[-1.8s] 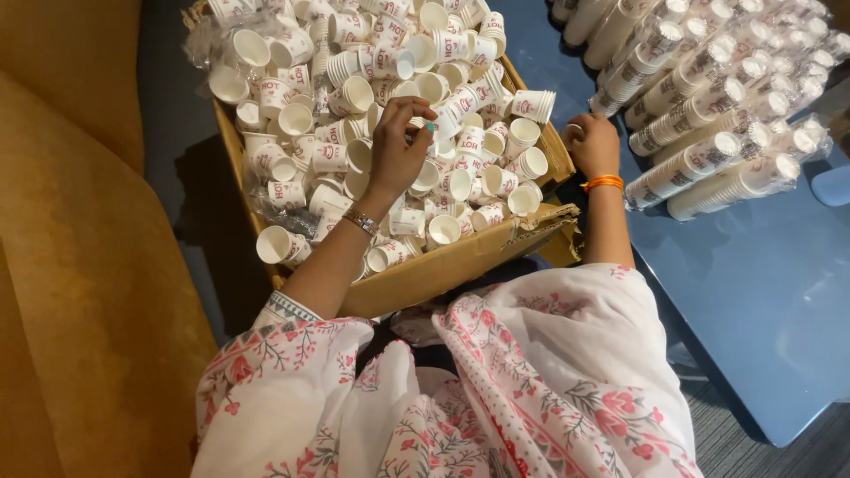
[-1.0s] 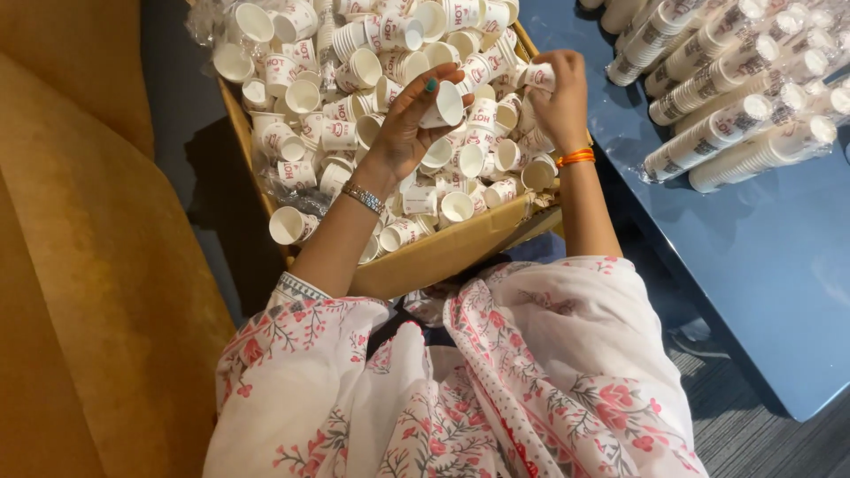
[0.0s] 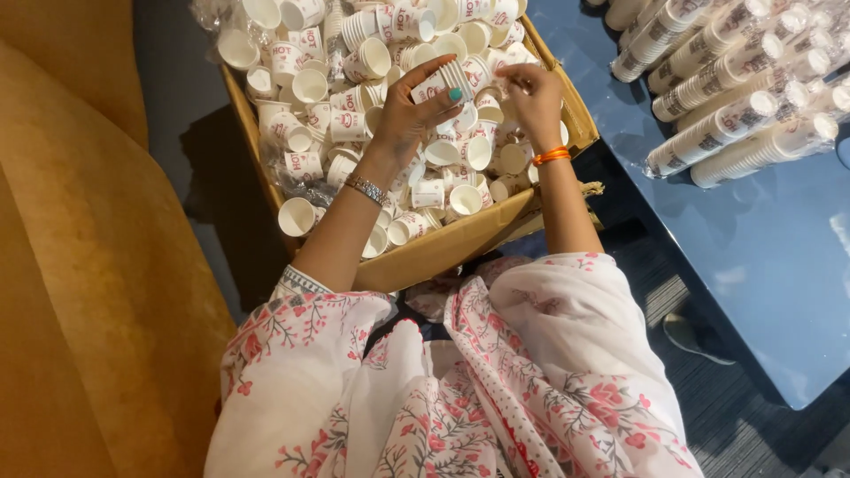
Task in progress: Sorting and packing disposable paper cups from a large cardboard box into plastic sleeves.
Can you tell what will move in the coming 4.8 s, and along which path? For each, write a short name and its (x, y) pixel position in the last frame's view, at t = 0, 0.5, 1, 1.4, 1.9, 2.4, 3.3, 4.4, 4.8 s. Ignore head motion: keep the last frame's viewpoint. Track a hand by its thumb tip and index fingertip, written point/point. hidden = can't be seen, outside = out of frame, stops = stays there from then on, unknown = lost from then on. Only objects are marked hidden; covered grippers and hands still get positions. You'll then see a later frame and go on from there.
tall stack of paper cups: (440, 85) (446, 84) (435, 75) (450, 85) (442, 78) (414, 61) (470, 106) (469, 101) (480, 113)
white paper cup: hidden hidden (477, 71) (491, 57) hidden hidden hidden hidden hidden
white paper cup: hidden hidden hidden hidden hidden hidden hidden (534, 96) (508, 107)
left hand: (453, 97)/(453, 60) (466, 107)/(456, 59) (456, 94)/(441, 48) (465, 104)/(453, 56) (462, 101)/(452, 53) (427, 63)/(409, 27) (482, 134)/(479, 75) (480, 122)/(474, 70) (489, 141)/(496, 82)
right hand: (503, 83)/(500, 70) (493, 101)/(497, 91) (482, 86)/(493, 66) (498, 80)/(494, 69) (475, 105)/(477, 80) (456, 142)/(451, 135) (492, 100)/(487, 106) (539, 91)/(524, 75) (528, 94)/(504, 99)

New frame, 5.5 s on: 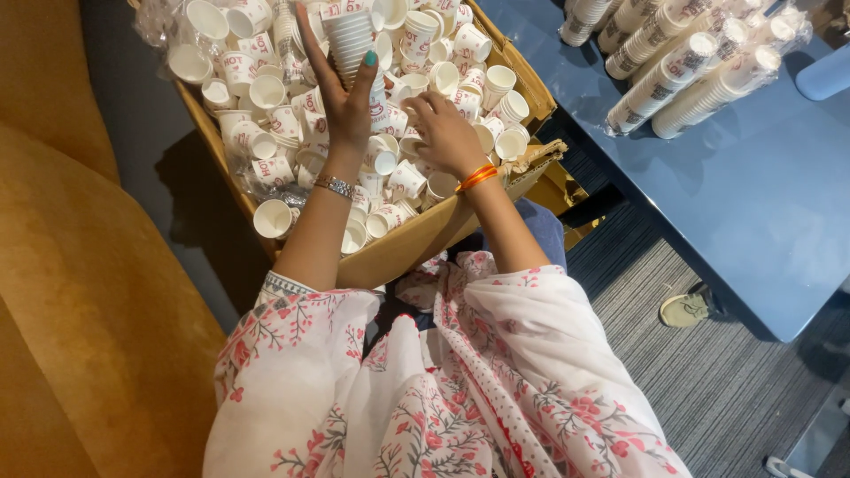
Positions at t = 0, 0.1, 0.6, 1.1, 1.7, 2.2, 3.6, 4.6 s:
tall stack of paper cups: (355, 56) (353, 55) (421, 101) (423, 104) (401, 68) (303, 53) (354, 55) (410, 114)
white paper cup: hidden hidden (470, 81) (438, 90) hidden hidden hidden hidden
left hand: (372, 60)/(296, 12) (370, 58)/(304, 15) (432, 122)/(430, 55) (429, 139)/(431, 76) (414, 99)/(393, 40) (342, 60)/(266, 32) (365, 52)/(324, 15) (427, 118)/(424, 75)
right hand: (416, 149)/(405, 103) (419, 140)/(405, 108) (480, 80)/(477, 67) (444, 78)/(423, 52) (439, 56)/(437, 68) (381, 75)/(374, 68) (414, 126)/(422, 103) (461, 96)/(458, 48)

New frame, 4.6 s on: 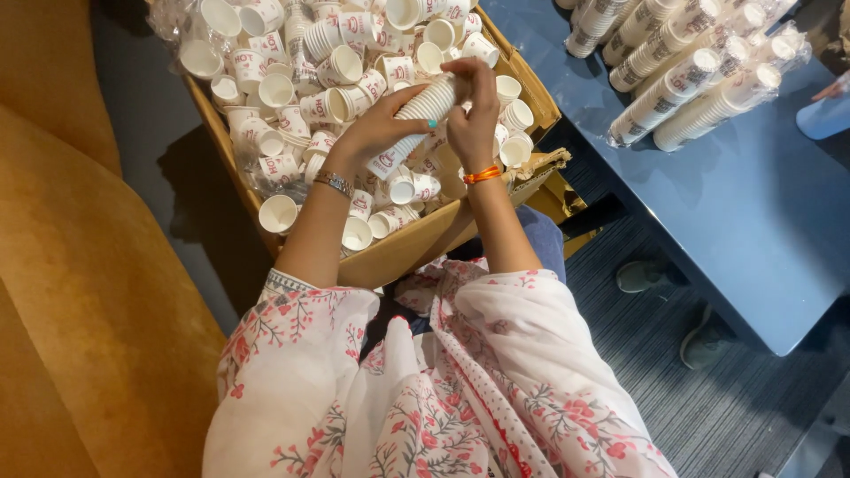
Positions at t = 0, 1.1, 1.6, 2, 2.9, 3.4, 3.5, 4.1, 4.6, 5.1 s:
tall stack of paper cups: (414, 123) (466, 55) (719, 139) (719, 138) (714, 132) stops
white paper cup: hidden hidden hidden hidden (411, 183) (489, 127) (579, 125) (750, 109) (751, 100) (751, 100)
left hand: (431, 127)/(429, 84) (414, 83)/(435, 78) (416, 88)/(432, 84) (413, 91)/(422, 83) (363, 81)/(359, 72) (390, 107)/(382, 101) (395, 130)/(384, 118) (401, 142)/(384, 112) (406, 125)/(391, 103) (323, 104)/(282, 74)
right hand: (466, 106)/(464, 59) (436, 103)/(462, 63) (655, 151)/(701, 144) (652, 155)/(699, 158) (400, 173)/(392, 144) (490, 135)/(515, 119) (582, 129)/(608, 124) (729, 107)/(760, 96) (418, 140)/(421, 125) (414, 152)/(412, 135)

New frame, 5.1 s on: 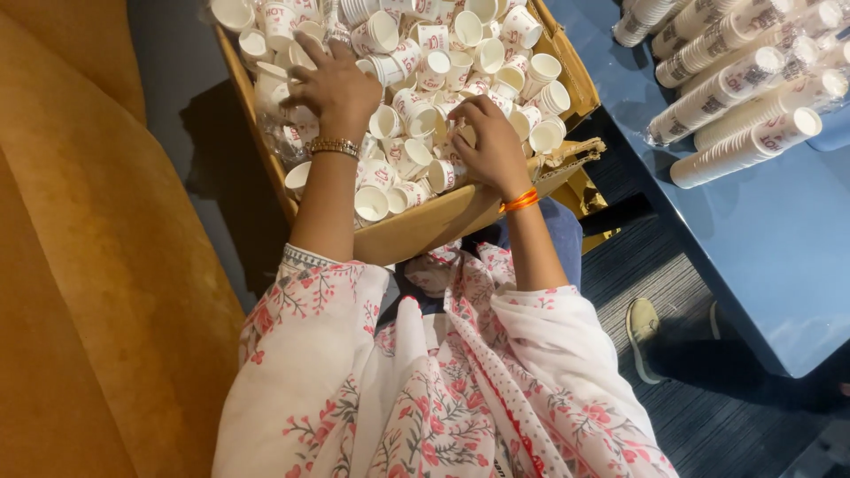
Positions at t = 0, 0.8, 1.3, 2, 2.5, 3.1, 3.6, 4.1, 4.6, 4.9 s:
clear plastic sleeve: hidden hidden (618, 177) (673, 266) (676, 241) (694, 233) (716, 218) outside (802, 165) (793, 165)
left hand: (364, 75)/(325, 39) (354, 57)/(373, 34) (611, 189)/(630, 180) (738, 208)/(732, 204) (763, 202)/(770, 196) (784, 203)/(787, 186) (785, 184)/(778, 180) (821, 117)/(800, 126) (789, 143)/(772, 155) (765, 150)/(747, 159)
right hand: (454, 137)/(453, 118) (455, 135)/(457, 111) (626, 179)/(622, 181) (769, 219)/(774, 204) (787, 206)/(804, 194) (796, 204)/(790, 205) (822, 216)/outside outside outside/(829, 177) (800, 178)/(790, 179)

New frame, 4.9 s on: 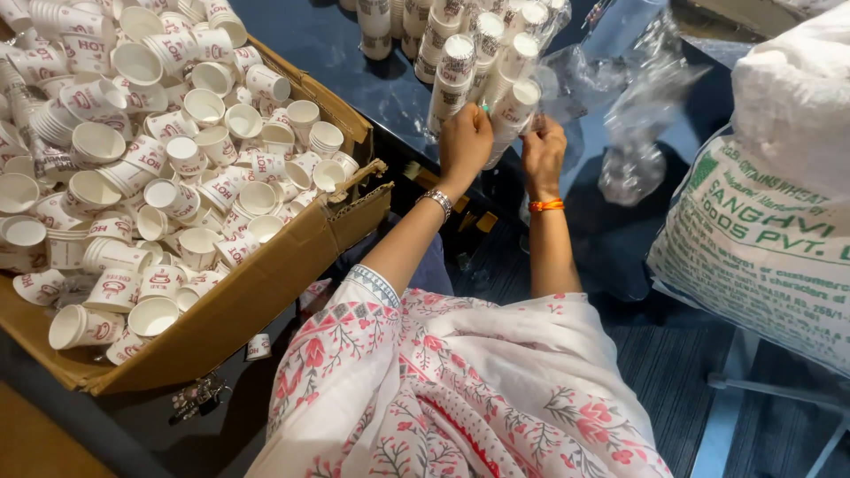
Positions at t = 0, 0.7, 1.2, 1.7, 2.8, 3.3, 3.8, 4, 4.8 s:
tall stack of paper cups: (510, 122) (496, 145) (328, 238) (98, 286) (90, 306) (69, 322) (46, 297) (47, 310) outside
clear plastic sleeve: (513, 113) (500, 142) (350, 229) (113, 281) (107, 301) (80, 319) (49, 296) (51, 309) outside
left hand: (485, 111)/(481, 123) (463, 159)/(462, 155) (276, 145)/(274, 157) (127, 180)/(139, 176) (159, 188)/(178, 194) (171, 195)/(180, 206) (122, 178)/(135, 184) (124, 181)/(129, 185) (124, 176)/(151, 184)
right hand: (524, 120)/(521, 123) (505, 163)/(507, 158) (336, 153)/(338, 143) (200, 166)/(202, 173) (172, 182)/(193, 190) (166, 189)/(185, 195) (117, 236)/(110, 201) (131, 228)/(127, 203) (142, 257)/(125, 215)

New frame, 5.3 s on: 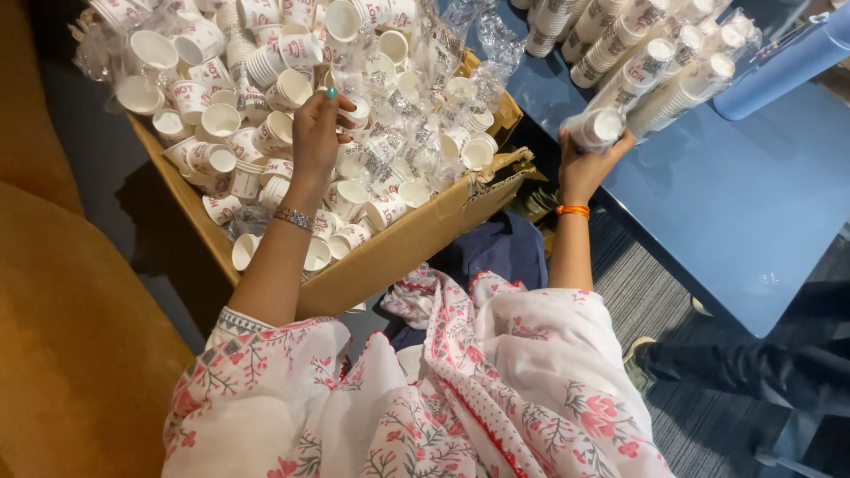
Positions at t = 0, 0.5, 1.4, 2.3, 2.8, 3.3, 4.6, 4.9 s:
tall stack of paper cups: (592, 130) (584, 43) (572, 49) stops
clear plastic sleeve: (592, 130) (584, 43) (572, 49) stops
short stack of paper cups: hidden hidden hidden (359, 114) (299, 100) (300, 95) (334, 118) (320, 121)
left hand: (332, 90)/(350, 109) (326, 98)/(342, 115) (330, 106)/(324, 103) (346, 107)/(347, 100) (285, 76)/(293, 69) (284, 79)/(282, 58) (322, 80)/(337, 84) (297, 76)/(322, 84)
right hand: (563, 126)/(615, 117) (539, 75)/(579, 82) (504, 80)/(516, 61) (349, 124)/(354, 87) (324, 173)/(325, 120) (336, 191)/(327, 148) (367, 110)/(371, 102) (337, 216)/(325, 186)

